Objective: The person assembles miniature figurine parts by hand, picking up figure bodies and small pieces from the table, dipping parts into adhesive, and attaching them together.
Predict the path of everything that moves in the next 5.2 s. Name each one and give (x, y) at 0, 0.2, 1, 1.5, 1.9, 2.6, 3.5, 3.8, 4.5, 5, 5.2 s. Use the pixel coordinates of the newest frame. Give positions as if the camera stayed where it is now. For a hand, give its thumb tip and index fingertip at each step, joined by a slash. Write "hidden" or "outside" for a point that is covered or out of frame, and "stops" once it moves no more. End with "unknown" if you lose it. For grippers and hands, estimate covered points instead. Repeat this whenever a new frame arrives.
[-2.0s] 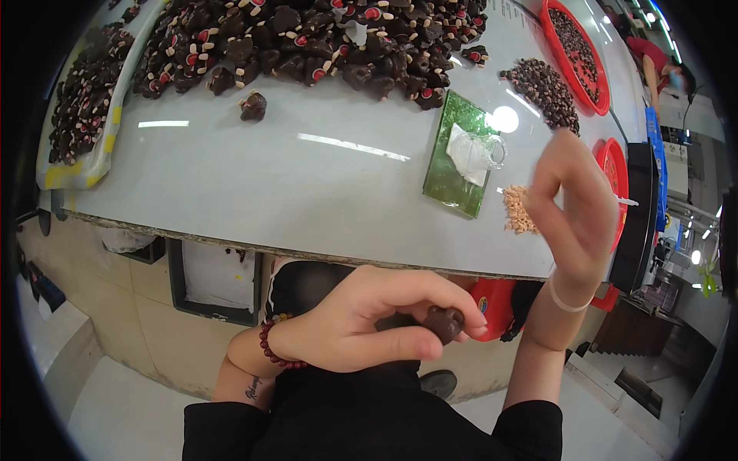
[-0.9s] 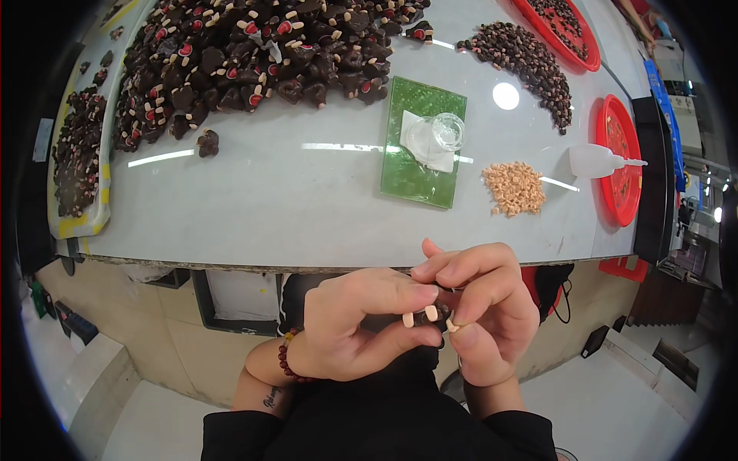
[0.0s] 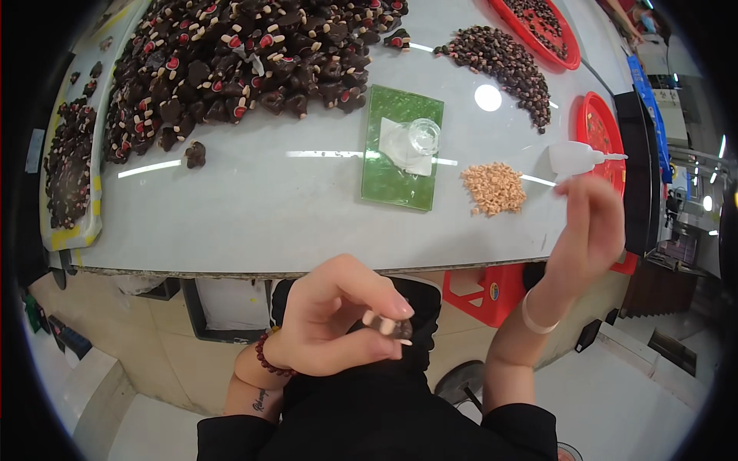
dark brown figurine body: (389, 327) (380, 318) (424, 310) (426, 318) (401, 315) (350, 304) (408, 329) (410, 329) hidden hidden hidden
dark brown figurine body: (195, 154) (195, 154) (195, 154) (195, 154) (195, 154) (195, 154) (195, 154) (195, 154) (195, 154) (195, 166) (224, 238)
tiny beige limb piece: (406, 342) (370, 330) hidden hidden hidden hidden hidden hidden hidden hidden hidden
small dark brown limb piece: hidden hidden (430, 305) hidden hidden (449, 144) (424, 321) hidden hidden hidden hidden
left hand: (392, 347)/(395, 306) (330, 303)/(380, 301) (417, 322)/(415, 311) (417, 329)/(409, 314) (415, 327)/(411, 298) (351, 337)/(369, 288) (421, 371)/(425, 304) (429, 352)/(426, 310) (77, 149)/(72, 136) (216, 168)/(200, 153) (235, 239)/(234, 221)
right hand: (569, 189)/(573, 184) (546, 135)/(547, 128) (425, 325)/(439, 300) (426, 315)/(434, 295) (466, 255)/(470, 245) (460, 156)/(462, 147) (429, 322)/(420, 336) (433, 318)/(424, 331) (486, 277)/(491, 279) (520, 244)/(526, 243) (502, 235)/(503, 224)

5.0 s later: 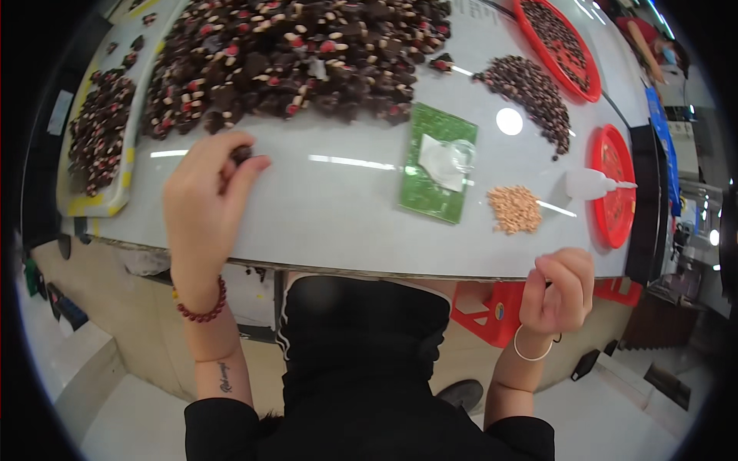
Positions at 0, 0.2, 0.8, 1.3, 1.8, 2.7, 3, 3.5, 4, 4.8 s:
dark brown figurine body: (240, 154) (272, 226) (438, 297) (434, 297) (417, 310) (396, 289) (392, 302) (420, 307) (435, 310) (397, 304)
tiny beige limb piece: hidden hidden hidden hidden (465, 308) hidden hidden (445, 321) (451, 316) (414, 309)
left hand: (260, 160)/(246, 142) (285, 228)/(281, 212) (455, 318)/(464, 305) (447, 306)/(449, 303) (445, 312)/(444, 304) (377, 291)/(415, 273) (371, 289)/(411, 294) (398, 290)/(442, 293) (419, 303)/(449, 300) (372, 288)/(409, 294)
right hand: (536, 262)/(542, 262) (519, 254)/(521, 244) (453, 308)/(462, 311) (448, 306)/(459, 307) (455, 305)/(471, 300) (494, 162)/(494, 154) (469, 271)/(473, 259) (433, 313)/(449, 308) (432, 317)/(455, 309) (552, 139)/(549, 132)

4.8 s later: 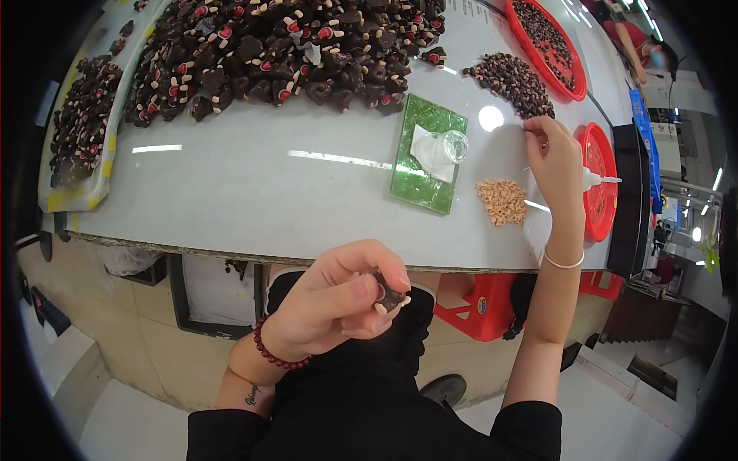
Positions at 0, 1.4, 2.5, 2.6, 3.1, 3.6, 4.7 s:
dark brown figurine body: (389, 296) (436, 308) (414, 300) (422, 309) (425, 319) (408, 318) hidden
dark brown figurine body: (201, 107) (201, 107) (201, 107) (201, 107) (201, 107) (201, 107) (270, 301)
small dark brown limb piece: hidden (445, 306) (493, 283) (452, 341) (439, 318) hidden hidden
left hand: (362, 281)/(400, 286) (430, 315)/(432, 295) (420, 340)/(427, 270) (421, 344)/(428, 283) (441, 346)/(444, 298) (406, 326)/(405, 288) (283, 303)/(270, 269)
right hand: (536, 133)/(532, 126) (440, 302)/(454, 289) (482, 259)/(496, 258) (451, 315)/(465, 324) (449, 318)/(448, 322) (452, 312)/(453, 317) (510, 244)/(517, 236)

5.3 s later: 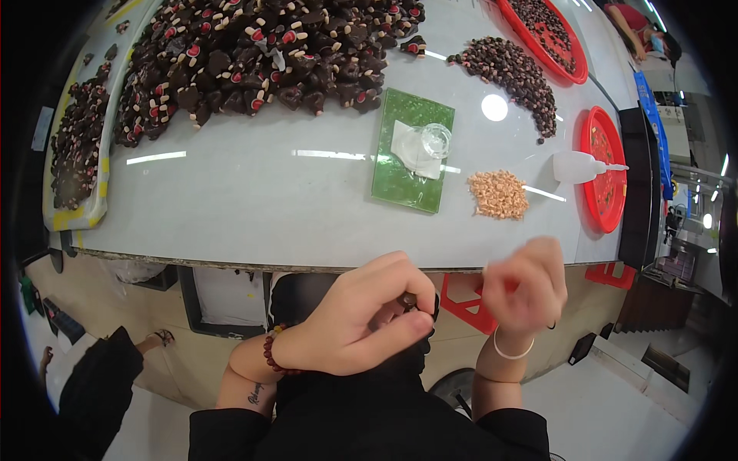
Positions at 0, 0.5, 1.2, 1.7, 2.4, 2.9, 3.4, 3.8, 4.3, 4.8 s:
dark brown figurine body: (407, 302) (400, 308) (387, 318) (370, 307) (405, 310) (394, 308) (389, 309) (405, 299) (424, 302) (401, 300)
tiny beige limb piece: hidden (446, 328) (486, 265) (516, 207) (431, 309) (414, 312) (409, 309) hidden hidden hidden
small dark brown limb piece: hidden hidden hidden hidden (535, 142) (535, 142) (509, 188) (478, 234) (430, 297) (461, 145)
left hand: (422, 313)/(424, 310) (436, 323)/(435, 319) (391, 332)/(390, 302) (360, 307)/(383, 285) (384, 300)/(413, 295) (363, 297)/(391, 296) (368, 302)/(396, 297) (422, 313)/(422, 301) (419, 304)/(411, 313) (395, 312)/(411, 283)
right hand: (488, 269)/(496, 269) (436, 319)/(448, 312) (473, 154)/(474, 142) (475, 212)/(476, 203) (418, 302)/(434, 299) (555, 154)/(555, 141) (546, 146)/(541, 136) (432, 307)/(434, 287) (428, 303)/(437, 290) (470, 160)/(474, 155)

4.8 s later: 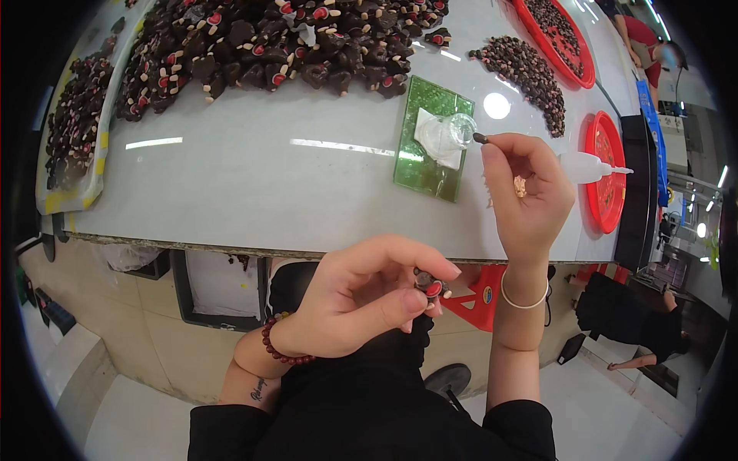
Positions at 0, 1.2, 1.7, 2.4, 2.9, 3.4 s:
dark brown figurine body: (430, 286) (444, 320) (451, 320) (452, 327) (438, 320) hidden
small dark brown limb piece: (480, 138) (458, 319) (463, 319) hidden hidden hidden
left hand: (423, 299)/(436, 270) (456, 338)/(463, 296) (460, 342)/(466, 300) (458, 364)/(465, 294) (440, 357)/(448, 293) (95, 109)/(85, 95)
right hand: (490, 152)/(494, 148) (459, 313)/(461, 320) (458, 313)/(467, 321) (453, 321)/(476, 311) (445, 335)/(456, 316) (483, 278)/(490, 255)

